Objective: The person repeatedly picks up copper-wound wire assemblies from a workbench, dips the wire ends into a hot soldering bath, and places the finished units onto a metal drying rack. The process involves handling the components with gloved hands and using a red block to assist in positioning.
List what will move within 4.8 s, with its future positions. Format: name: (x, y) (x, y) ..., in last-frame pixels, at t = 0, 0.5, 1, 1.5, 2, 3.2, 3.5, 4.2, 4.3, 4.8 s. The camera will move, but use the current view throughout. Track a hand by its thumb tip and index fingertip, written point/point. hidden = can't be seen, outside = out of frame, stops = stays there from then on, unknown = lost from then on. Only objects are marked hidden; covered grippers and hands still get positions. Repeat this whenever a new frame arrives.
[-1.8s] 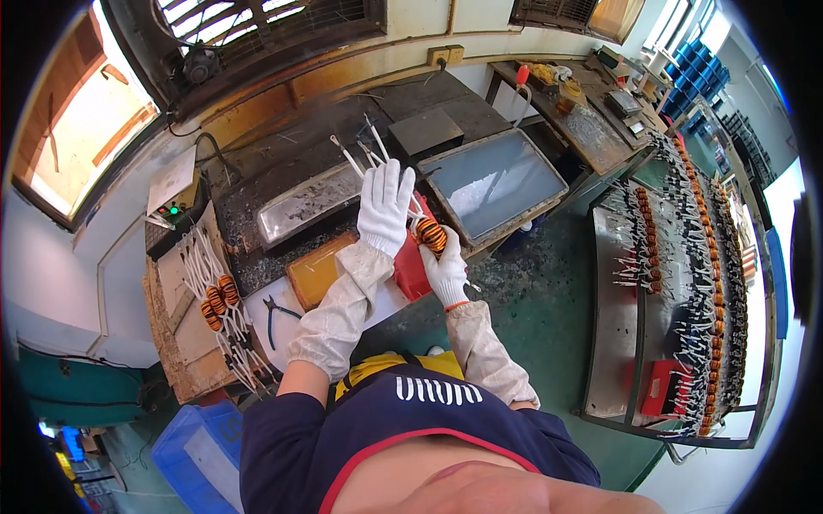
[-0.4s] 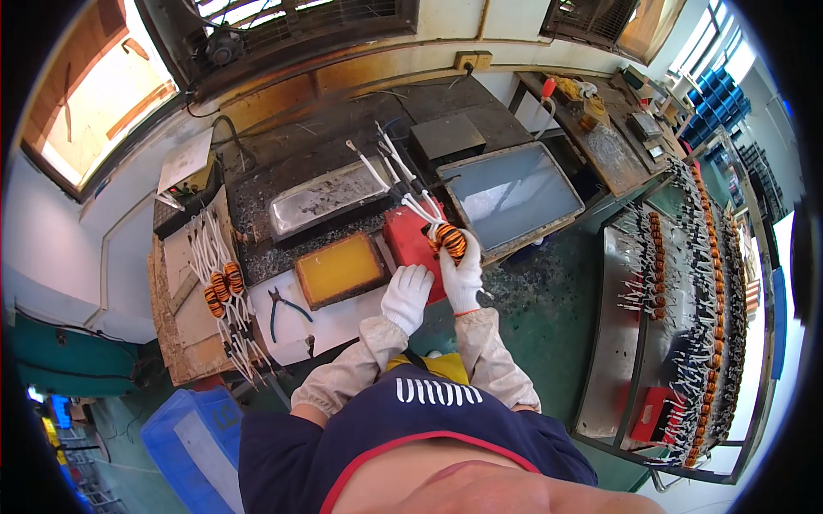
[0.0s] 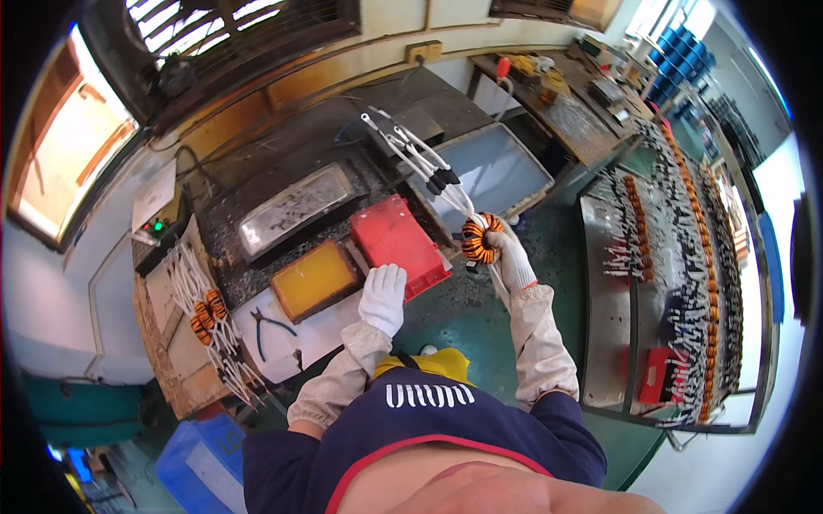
copper-wound coil with white leads: (481, 238) (493, 275) (498, 281) (501, 280) (500, 272) (502, 265) (520, 259) (529, 278) (527, 279) (528, 260)
left hand: (396, 295)/(400, 272) (392, 297)/(398, 271) (393, 296)/(398, 271) (393, 297)/(398, 271) (393, 297)/(398, 272) (454, 261)/(457, 244) (493, 281)/(494, 262) (509, 251)/(522, 231) (508, 249)/(517, 232) (505, 234)/(507, 227)
right hand: (488, 237)/(478, 217) (497, 259)/(477, 261) (502, 268)/(476, 271) (507, 266)/(475, 275) (500, 258)/(485, 261) (508, 257)/(496, 248) (528, 263)/(535, 244) (532, 284)/(545, 265) (531, 284)/(543, 265) (535, 262)/(545, 241)

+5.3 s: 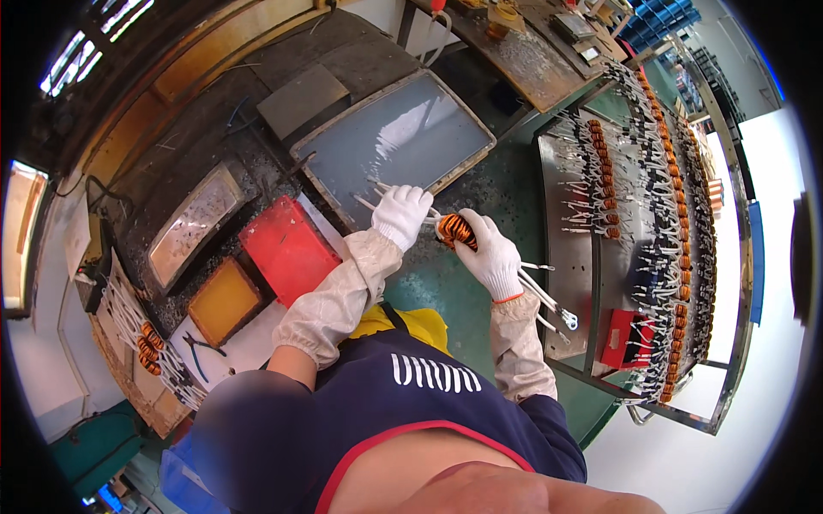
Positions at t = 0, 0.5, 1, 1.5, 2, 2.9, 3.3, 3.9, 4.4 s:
copper-wound coil with white leads: (457, 231) (553, 275) (584, 283) (563, 252) (618, 233) (616, 244) stops
left hand: (422, 216)/(428, 199) (539, 264)/(555, 258) (568, 270)/(573, 269) (538, 250)/(543, 236) (593, 255)/(591, 245) (581, 260)/(583, 246) (468, 283)/(459, 276) (437, 274)/(428, 267) (375, 293)/(365, 292)
right hand: (460, 243)/(467, 213) (533, 275)/(565, 261) (581, 334)/(600, 327) (511, 389)/(512, 389) (506, 398)/(496, 403) (510, 404)/(504, 407) (512, 393)/(509, 395) (523, 343)/(525, 340) (495, 321)/(496, 317)

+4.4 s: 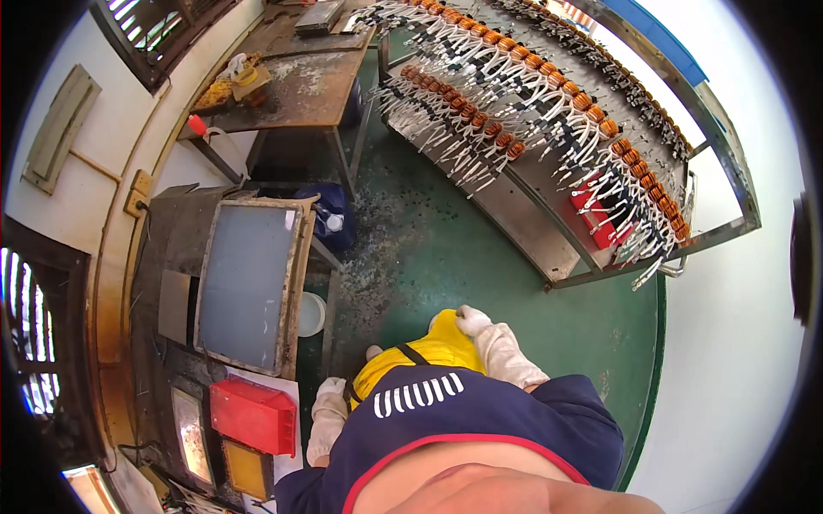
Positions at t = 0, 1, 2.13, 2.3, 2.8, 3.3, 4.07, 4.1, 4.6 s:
left hand: (345, 381)/(342, 383) (340, 415)/(339, 416) (347, 455)/(348, 456) (358, 467)/(357, 469) (359, 491)/(360, 490) outside outside outside outside
right hand: (458, 320)/(460, 313) (429, 325)/(431, 317) (414, 328)/(412, 321) (399, 332)/(397, 324) (373, 348)/(374, 344) (355, 364)/(357, 360) (375, 386)/(379, 383) (375, 383)/(379, 380) (373, 385)/(377, 374)

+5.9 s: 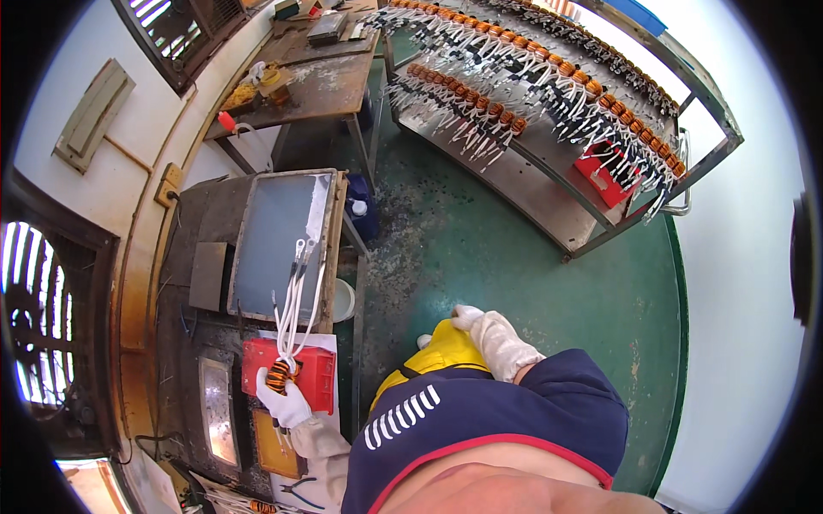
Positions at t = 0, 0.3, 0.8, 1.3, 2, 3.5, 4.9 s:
copper-wound coil with white leads: (279, 375) (277, 377) (275, 377) (275, 379) (271, 390) (277, 383) (274, 379)
left hand: (286, 382)/(261, 370) (281, 382)/(257, 371) (278, 383)/(254, 373) (279, 382)/(254, 373) (297, 404)/(270, 398) (330, 399)/(311, 395) (275, 399)/(260, 397)
right hand: (452, 323)/(454, 316) (446, 322)/(446, 315) (463, 316)/(463, 310) (452, 285)/(456, 284) (296, 365)/(287, 359) (294, 366)/(271, 368) (293, 361)/(267, 358)

